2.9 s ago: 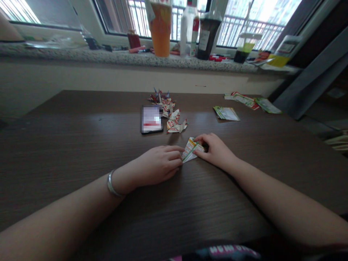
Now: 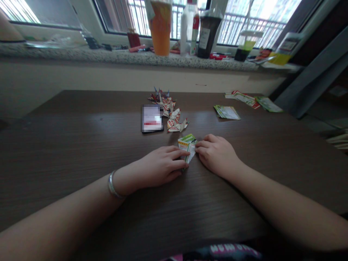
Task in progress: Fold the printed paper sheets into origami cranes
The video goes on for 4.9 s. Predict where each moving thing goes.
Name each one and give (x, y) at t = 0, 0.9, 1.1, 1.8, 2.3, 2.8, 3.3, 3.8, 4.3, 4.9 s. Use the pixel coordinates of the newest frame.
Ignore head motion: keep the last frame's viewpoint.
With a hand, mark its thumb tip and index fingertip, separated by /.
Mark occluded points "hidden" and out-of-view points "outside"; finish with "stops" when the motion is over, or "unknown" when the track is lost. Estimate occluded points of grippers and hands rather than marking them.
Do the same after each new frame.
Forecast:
green and white printed paper sheet: (188, 148) (188, 149) (189, 152) (187, 154) (188, 154) (189, 155) (188, 156) (189, 152) (189, 149) (187, 149)
left hand: (181, 173)/(187, 168) (181, 173)/(191, 167) (180, 165)/(189, 156) (178, 164)/(186, 155) (178, 164)/(185, 154) (179, 165)/(182, 154) (178, 158)/(180, 141) (181, 168)/(186, 160) (178, 164)/(187, 155) (181, 163)/(183, 161)
right hand: (198, 151)/(197, 153) (194, 154)/(200, 147) (194, 155)/(200, 147) (197, 149)/(192, 139) (199, 147)/(195, 143) (195, 162)/(188, 145) (195, 164)/(188, 144) (195, 158)/(190, 149) (195, 150)/(191, 143) (192, 158)/(190, 157)

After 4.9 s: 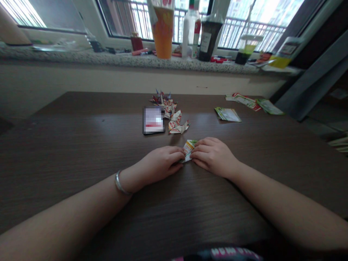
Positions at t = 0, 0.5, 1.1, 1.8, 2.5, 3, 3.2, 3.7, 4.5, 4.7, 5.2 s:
green and white printed paper sheet: (189, 150) (187, 155) (187, 154) (185, 154) (186, 152) (185, 152) (184, 151) (186, 149) (185, 157) stops
left hand: (182, 165)/(185, 162) (184, 156)/(182, 157) (180, 155)/(179, 157) (175, 155)/(175, 156) (179, 157)/(180, 158) (173, 153)/(173, 155) (171, 153)/(172, 154) (168, 152)/(169, 153) (180, 166)/(186, 156) (181, 168)/(184, 157) (181, 167)/(186, 151)
right hand: (194, 159)/(192, 158) (192, 156)/(191, 157) (195, 155)/(195, 156) (203, 154)/(204, 155) (189, 159)/(186, 157) (194, 154)/(193, 155) (194, 153)/(194, 154) (202, 148)/(201, 151) (196, 158)/(192, 159) (198, 157)/(194, 157) (201, 146)/(194, 142)

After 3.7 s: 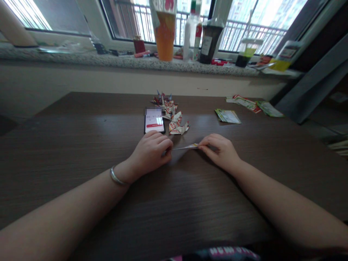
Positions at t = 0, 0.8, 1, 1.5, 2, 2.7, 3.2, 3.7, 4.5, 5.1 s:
green and white printed paper sheet: (186, 147) (185, 155) (186, 156) (187, 155) (188, 158) (186, 158) (186, 156) (186, 154) (186, 149) (184, 150)
left hand: (168, 150)/(169, 151) (180, 163)/(186, 154) (180, 166)/(184, 155) (181, 165)/(186, 150) (181, 167)/(188, 146) (173, 161)/(181, 160) (174, 160)/(180, 156) (172, 159)/(171, 158) (174, 155)/(170, 157) (176, 151)/(173, 145)
right hand: (201, 146)/(200, 149) (196, 156)/(192, 157) (197, 156)/(193, 155) (200, 144)/(194, 141) (196, 162)/(189, 149) (196, 160)/(191, 155) (199, 164)/(193, 157) (200, 160)/(196, 158) (200, 156)/(200, 158) (193, 154)/(198, 152)

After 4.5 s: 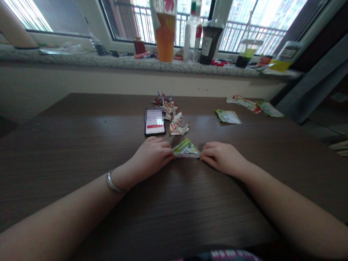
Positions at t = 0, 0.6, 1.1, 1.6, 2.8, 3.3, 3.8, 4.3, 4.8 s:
left hand: (175, 157)/(171, 158) (177, 153)/(174, 146) (174, 154)/(173, 149) (174, 153)/(174, 151) (178, 164)/(183, 164) (184, 165)/(178, 165) (180, 157)/(176, 162) (178, 156)/(173, 159) (177, 156)/(173, 158)
right hand: (201, 158)/(201, 159) (194, 155)/(199, 154) (197, 156)/(199, 153) (198, 153)/(197, 153) (194, 161)/(193, 161) (192, 162)/(191, 163) (192, 161)/(191, 160) stops

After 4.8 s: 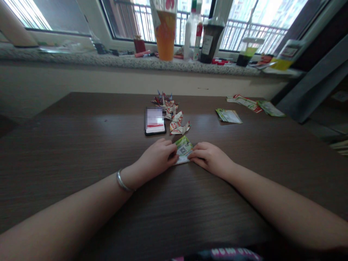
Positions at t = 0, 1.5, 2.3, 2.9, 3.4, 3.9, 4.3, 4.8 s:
left hand: (178, 155)/(174, 157) (177, 161)/(180, 161) (179, 167)/(189, 159) (178, 167)/(186, 162) (178, 166)/(186, 162) (179, 166)/(185, 162) (183, 163)/(182, 162) (183, 160)/(183, 159)
right hand: (191, 160)/(189, 160) (192, 159)/(187, 157) (195, 162)/(190, 159) (199, 162)/(196, 161) (206, 159)/(205, 162) (199, 158)/(193, 154) (197, 158)/(196, 157) (193, 158)/(191, 158)

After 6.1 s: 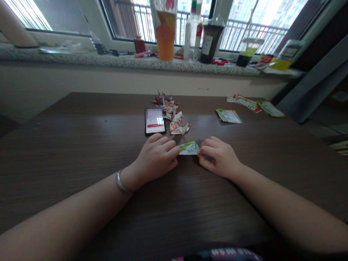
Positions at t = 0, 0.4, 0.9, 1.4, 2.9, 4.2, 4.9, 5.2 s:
green and white printed paper sheet: (188, 149) (189, 147) (188, 150) (185, 150) (189, 153) (189, 158) (192, 152) (196, 151)
left hand: (175, 155)/(174, 156) (174, 153)/(172, 153) (182, 155)/(179, 158) (177, 155)/(176, 157) (173, 156)/(171, 158) (180, 169)/(183, 161) (181, 165)/(187, 158) (182, 174)/(191, 154)
right hand: (202, 155)/(201, 159) (205, 153)/(205, 156) (201, 156)/(199, 157) (206, 154)/(206, 155) (204, 159)/(204, 161) (201, 168)/(192, 158) (198, 162)/(196, 162) (201, 155)/(201, 158)

